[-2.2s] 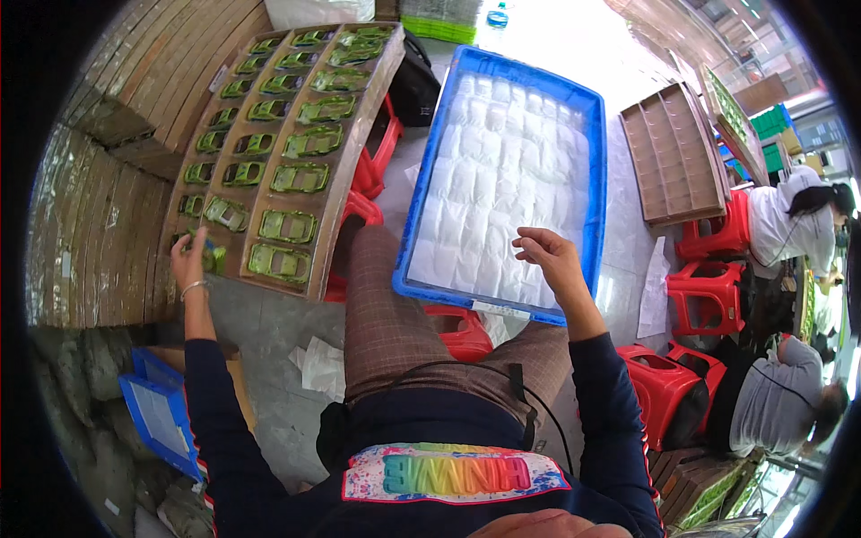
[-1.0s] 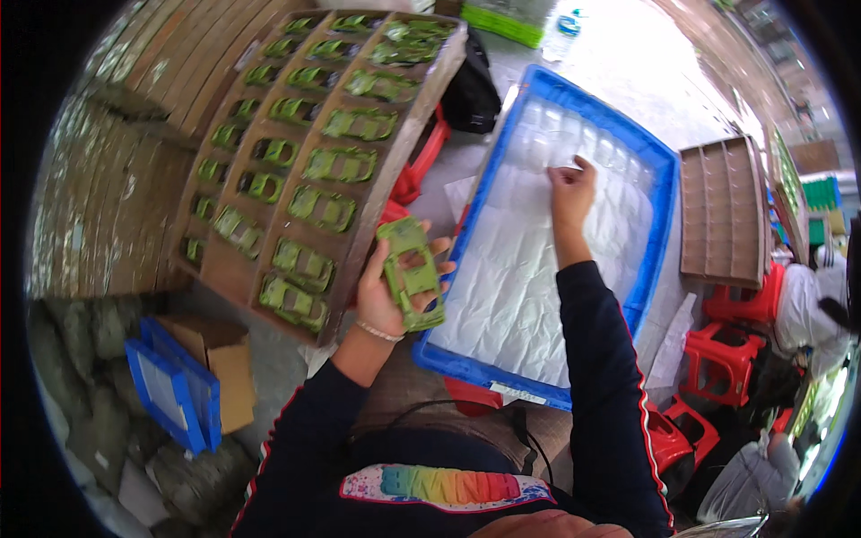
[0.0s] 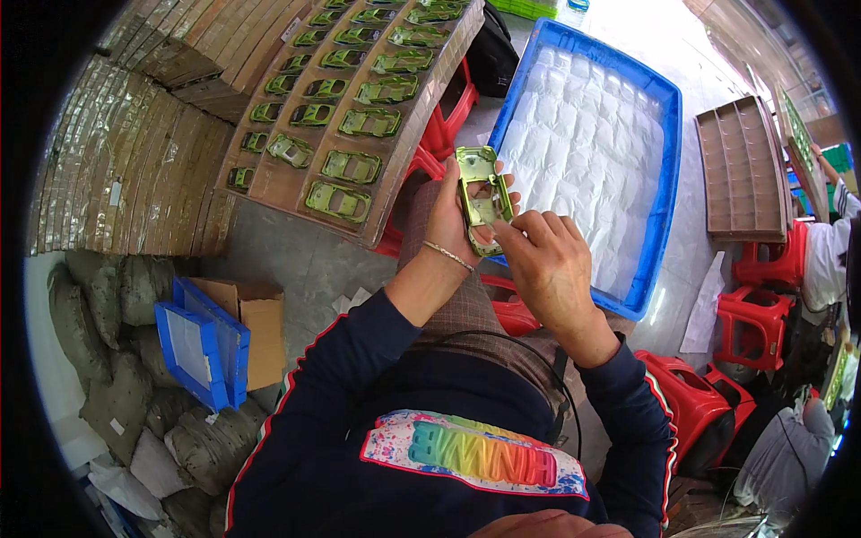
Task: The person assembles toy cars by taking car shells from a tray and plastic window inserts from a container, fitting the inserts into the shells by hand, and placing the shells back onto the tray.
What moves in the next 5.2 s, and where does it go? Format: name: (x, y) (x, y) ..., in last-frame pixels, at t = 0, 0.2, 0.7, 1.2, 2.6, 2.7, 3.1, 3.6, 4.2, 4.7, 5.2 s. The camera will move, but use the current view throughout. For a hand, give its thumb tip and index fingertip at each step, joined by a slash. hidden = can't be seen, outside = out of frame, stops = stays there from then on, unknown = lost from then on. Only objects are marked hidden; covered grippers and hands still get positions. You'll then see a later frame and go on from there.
green toy car shell: (483, 199) (475, 201) (475, 203) (480, 202) (481, 183) (489, 188) (515, 198) (503, 190) (440, 197) (281, 179) (285, 184)
clear plastic window insert: (486, 215) (477, 214) (474, 214) (481, 212) (481, 191) (488, 195) (511, 201) (501, 193) (443, 201) (288, 179) (290, 185)
left hand: (444, 161)/(496, 163) (440, 164)/(491, 162) (440, 167)/(488, 161) (445, 165)/(499, 164) (476, 206)/(483, 138) (478, 207)/(485, 139) (492, 208)/(504, 145) (496, 213)/(486, 157) (453, 202)/(438, 177) (299, 184)/(283, 181) (283, 183)/(269, 166)
right hand: (513, 247)/(505, 232) (503, 253)/(498, 236) (497, 254)/(495, 238) (497, 256)/(493, 236) (508, 218)/(511, 191) (498, 216)/(502, 193) (504, 213)/(510, 203) (504, 215)/(509, 201) (472, 226)/(460, 188) (466, 217)/(474, 181) (526, 223)/(522, 207)

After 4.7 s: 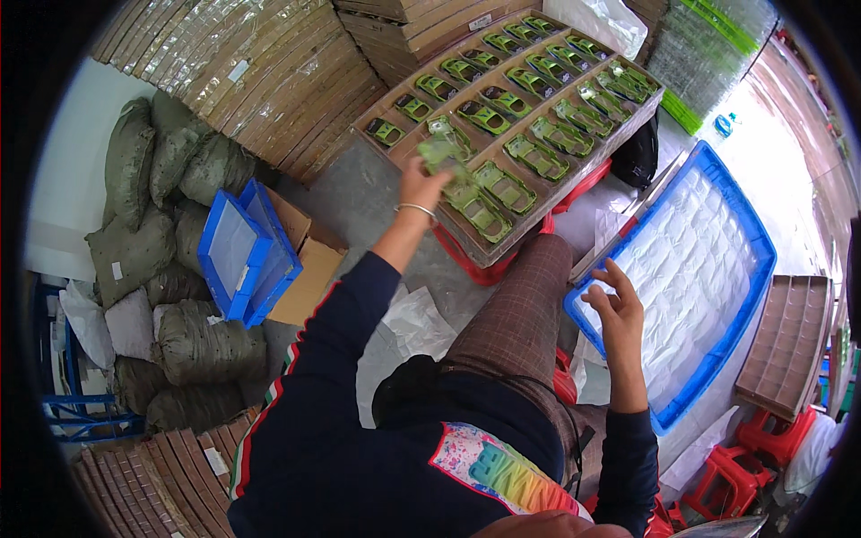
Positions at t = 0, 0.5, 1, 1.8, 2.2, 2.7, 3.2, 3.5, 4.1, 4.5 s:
green toy car shell: (483, 117) (483, 117) (483, 117) (472, 126) (464, 113) (532, 135) (598, 189) (607, 222) (618, 264) (618, 266)
clear plastic window insert: hidden hidden hidden hidden hidden (690, 211) (685, 218) (668, 243) (622, 276) (619, 274)
left hand: (453, 173)/(436, 160) (430, 161)/(424, 137) (447, 141)/(453, 132) (476, 114)/(455, 114) (447, 101)/(445, 106) (498, 134)/(522, 123) (574, 165)/(605, 173) (587, 193)/(619, 207) (600, 227)/(631, 244) (600, 231)/(633, 249)
right hand: (593, 290)/(609, 263) (628, 318)/(629, 303) (627, 327)/(625, 316) (674, 284)/(669, 276) (687, 218)/(693, 220) (682, 220)/(698, 217) (698, 233)/(697, 230) (670, 274)/(675, 262) (621, 321)/(624, 297) (616, 314)/(616, 295)

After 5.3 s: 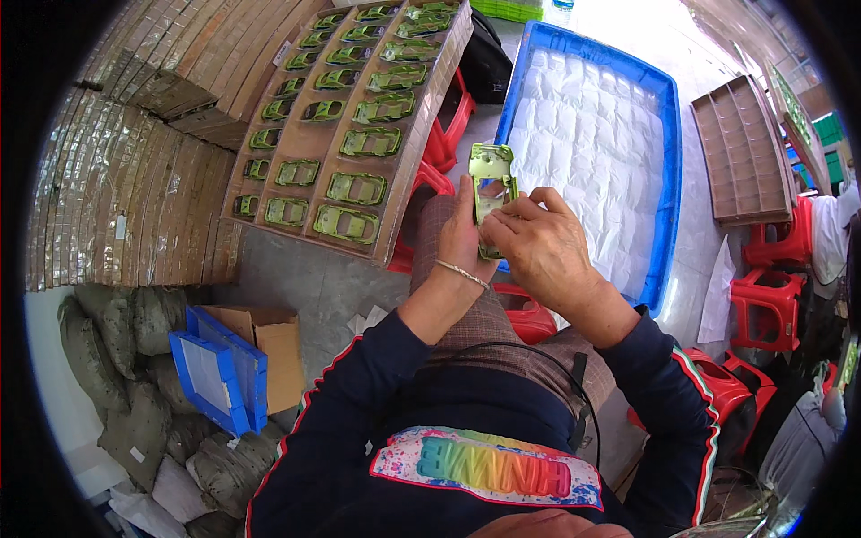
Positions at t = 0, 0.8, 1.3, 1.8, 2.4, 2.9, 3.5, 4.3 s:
green toy car shell: (494, 196) (496, 193) (472, 172) (493, 188) (498, 191) (495, 189) (427, 176) (425, 166)
clear plastic window insert: (494, 200) (497, 197) (473, 181) (492, 194) (498, 195) (494, 191) (423, 178) (420, 167)
left hand: (457, 177)/(501, 178) (466, 171)/(500, 174) (475, 199)/(479, 141) (486, 209)/(487, 163) (487, 210)/(487, 163) (483, 206)/(482, 164) (424, 186)/(423, 168) (422, 174)/(417, 153)
right hand: (506, 245)/(507, 239) (518, 246)/(496, 222) (521, 215)/(521, 192) (499, 205)/(498, 200) (499, 210)/(501, 210) (498, 209)/(504, 211) (441, 204)/(440, 185) (437, 201)/(440, 174)

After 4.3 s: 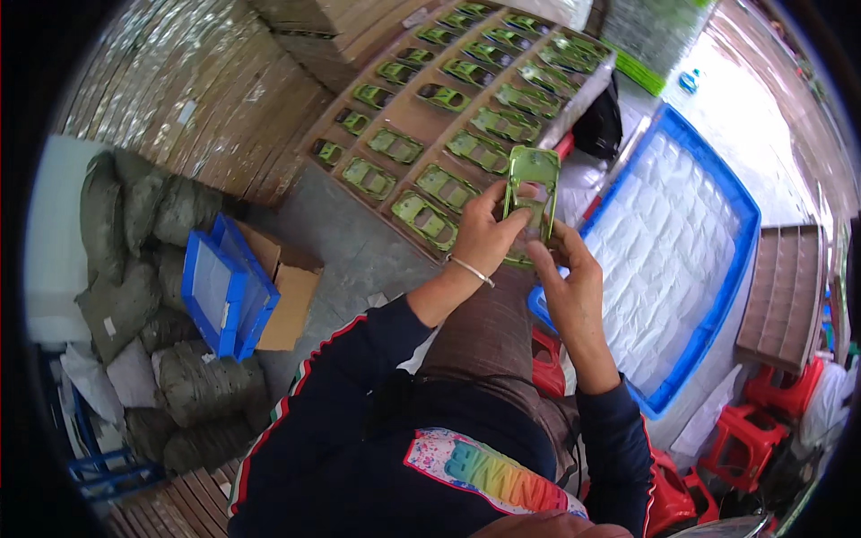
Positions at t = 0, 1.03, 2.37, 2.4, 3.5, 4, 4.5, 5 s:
green toy car shell: (529, 203) hidden (418, 118) stops
green toy car shell: (441, 97) (435, 99) (516, 168) (518, 172) (570, 256) (570, 254) (584, 251) (591, 250)
clear plastic window insert: hidden hidden hidden hidden (571, 266) (568, 261) (581, 256) (592, 253)
left hand: (527, 213)/(530, 191) (438, 97)/(428, 97) (486, 141)/(535, 155) (489, 144)/(538, 158) (544, 206)/(593, 230) (547, 209)/(589, 227) (562, 204)/(603, 225) (569, 203)/(608, 226)
right hand: (534, 248)/(546, 223) (631, 288)/(627, 278) (664, 171)/(668, 168) (670, 172)/(672, 170) (573, 312)/(571, 290) (570, 308)/(566, 294) (577, 311)/(572, 289) (588, 309)/(589, 283)

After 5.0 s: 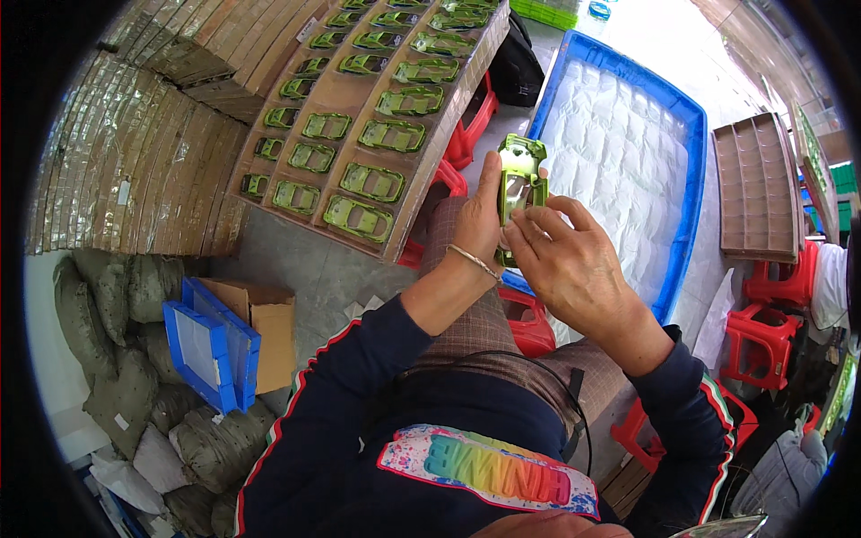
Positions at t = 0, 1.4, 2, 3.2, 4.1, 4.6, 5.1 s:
green toy car shell: (519, 195) (529, 178) (527, 175) (534, 166) (526, 172) (536, 184) (543, 182)
clear plastic window insert: (518, 198) (528, 182) (526, 176) (530, 170) (522, 177) (530, 187) (538, 184)
left hand: (482, 156)/(533, 166) (487, 137)/(542, 143) (486, 129)/(539, 142) (490, 117)/(546, 137) (512, 192)/(523, 129) (512, 199)/(519, 136) (526, 183)/(517, 155)
right hand: (532, 257)/(524, 230) (536, 249)/(536, 216) (535, 241)/(533, 207) (541, 234)/(524, 204) (529, 199)/(532, 185) (524, 203)/(532, 203) (539, 194)/(546, 197)

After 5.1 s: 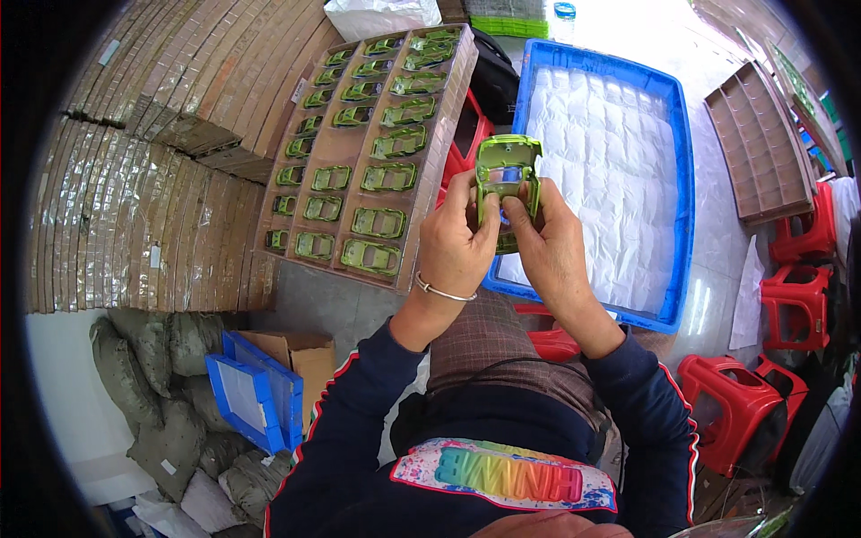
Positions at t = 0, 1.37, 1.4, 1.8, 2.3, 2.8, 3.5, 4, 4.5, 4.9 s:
green toy car shell: (509, 191) (501, 193) (502, 191) (432, 170) (340, 139) (343, 146) stops
green toy car shell: (352, 116) (352, 116) (352, 116) (352, 116) (352, 116) (352, 116) (351, 120) (339, 113) (379, 113) (459, 167)
clear plastic window insert: (507, 194) (505, 196) (507, 195) (448, 172) (346, 140) hidden hidden hidden hidden hidden
clear plastic window insert: hidden hidden hidden hidden hidden hidden hidden hidden (623, 87) (606, 112)
left hand: (494, 195)/(481, 173) (502, 196)/(489, 175) (504, 196)/(489, 176) (448, 173)/(443, 167) (349, 137)/(350, 147) (351, 151)/(331, 159) (344, 122)/(336, 126) (326, 110)/(323, 129) (343, 137)/(368, 131) (433, 156)/(474, 146)
right hand: (510, 203)/(519, 204) (509, 202)/(518, 211) (509, 202)/(518, 210) (466, 211)/(467, 178) (559, 220)/(560, 199) (588, 205)/(587, 198) (623, 115)/(623, 113) (611, 98)/(618, 83) (617, 91)/(623, 78) (617, 124)/(613, 119)

